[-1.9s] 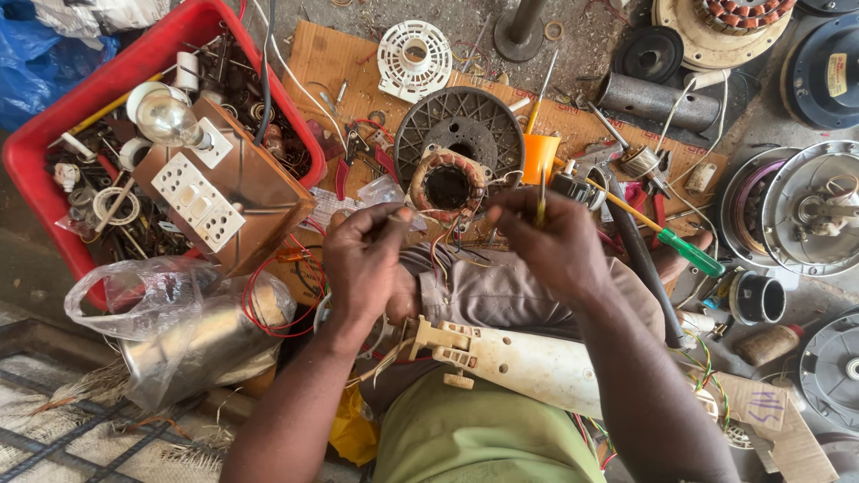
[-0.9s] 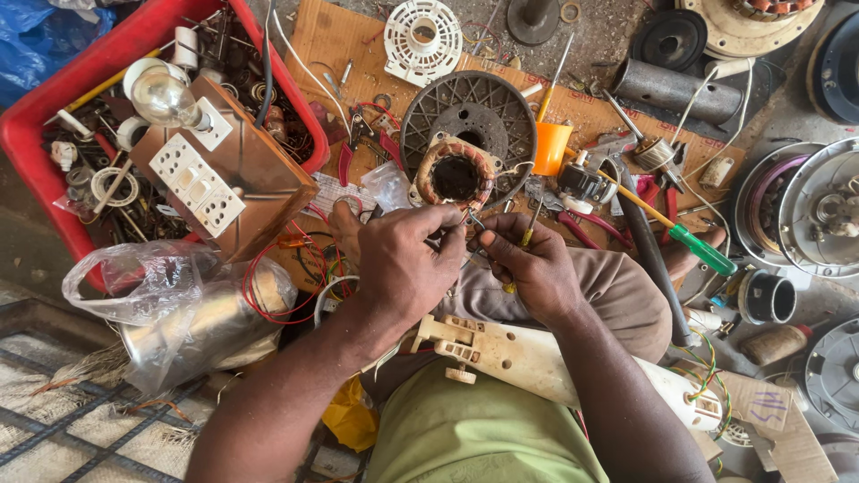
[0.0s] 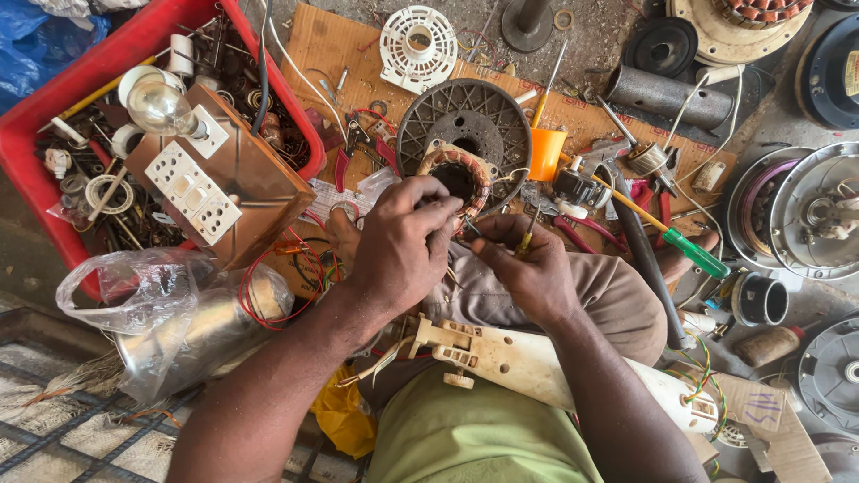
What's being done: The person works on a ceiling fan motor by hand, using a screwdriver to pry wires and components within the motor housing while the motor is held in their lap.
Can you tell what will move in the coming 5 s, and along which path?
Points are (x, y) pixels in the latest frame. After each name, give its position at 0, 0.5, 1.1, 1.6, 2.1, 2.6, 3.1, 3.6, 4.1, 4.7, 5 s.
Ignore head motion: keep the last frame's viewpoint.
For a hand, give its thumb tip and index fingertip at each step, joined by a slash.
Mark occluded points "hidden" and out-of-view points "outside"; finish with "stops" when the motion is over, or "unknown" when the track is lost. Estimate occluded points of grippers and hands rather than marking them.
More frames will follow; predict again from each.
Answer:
copper-wound motor stator with lead wires: (454, 180) (457, 176) (459, 173) (461, 169) (482, 184) (491, 180) (504, 181) (489, 172) (480, 176) (465, 176) (465, 178)
small yellow-handled screwdriver: (528, 236) (541, 234) (553, 234) (529, 222) (562, 189) (569, 176) (567, 178) (560, 175) (563, 176) (569, 206) (560, 223)
left hand: (450, 219)/(456, 202) (461, 208)/(464, 202) (458, 191)/(460, 181) (464, 193)/(465, 181) (487, 163)/(495, 154) (498, 148)/(503, 132) (496, 156)/(500, 138) (491, 164)/(488, 150) (467, 150)/(464, 145) (442, 160)/(446, 154) (444, 162)/(448, 148)
right hand: (479, 244)/(478, 230) (504, 225)/(495, 221) (514, 223)/(512, 209) (478, 222)/(488, 185) (512, 177)/(508, 162) (516, 164)/(515, 148) (511, 173)/(513, 154) (508, 171)/(508, 157) (503, 175)/(509, 161) (510, 194)/(511, 178) (505, 220)/(503, 199)

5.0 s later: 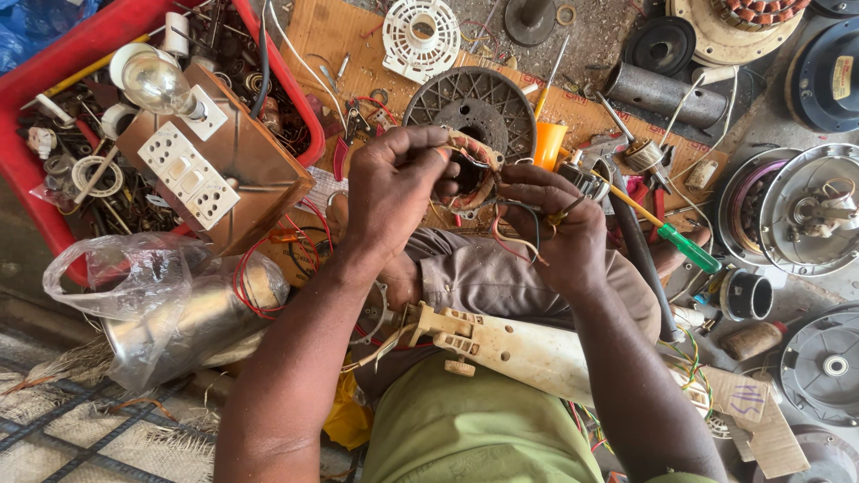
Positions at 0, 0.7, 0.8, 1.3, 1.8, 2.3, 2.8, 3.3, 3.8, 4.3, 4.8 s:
copper-wound motor stator with lead wires: (464, 169) (461, 172) (459, 173) (453, 172) (451, 174) (451, 175) (459, 167) (466, 179) (455, 175) (453, 177) (446, 179)
small yellow-handled screwdriver: (558, 216) (542, 232) (540, 231) (553, 211) (561, 180) (546, 195) (545, 195) (556, 183) (546, 161) (548, 158) (575, 172)
left hand: (444, 153)/(448, 139) (461, 174)/(462, 164) (458, 176)/(461, 165) (468, 220)/(469, 206) (507, 231)/(506, 210) (506, 235)/(515, 223) (521, 169)/(516, 128) (472, 146)/(468, 133) (457, 180)/(455, 162) (448, 182)/(444, 164) (433, 177)/(422, 161)
right hand: (504, 213)/(503, 191) (519, 198)/(517, 178) (519, 196)/(519, 177) (521, 181)/(521, 169) (507, 174)/(509, 158) (501, 196)/(502, 183) (504, 201)/(499, 191) (508, 182)/(507, 175) (502, 163)/(502, 147) (510, 164)/(509, 153) (529, 172)/(526, 167)

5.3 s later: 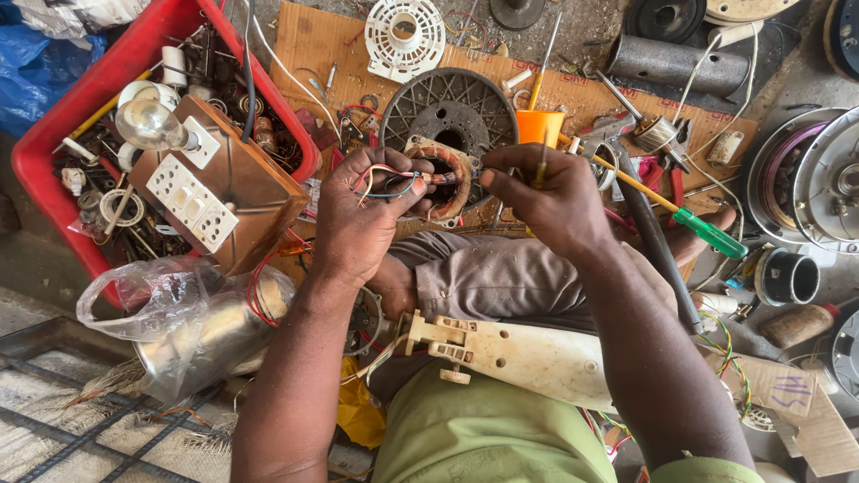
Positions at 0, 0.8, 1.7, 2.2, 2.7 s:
small yellow-handled screwdriver: (541, 168) (523, 166) (511, 144) (521, 154) (528, 154)
left hand: (420, 182)/(408, 168) (421, 189)/(406, 177) (417, 229)/(416, 217) (350, 193)/(324, 158) (457, 206)/(458, 175)
right hand: (494, 179)/(492, 168) (480, 170)/(482, 163) (475, 161)/(474, 157) (473, 179)/(480, 165) (480, 174)/(485, 166)

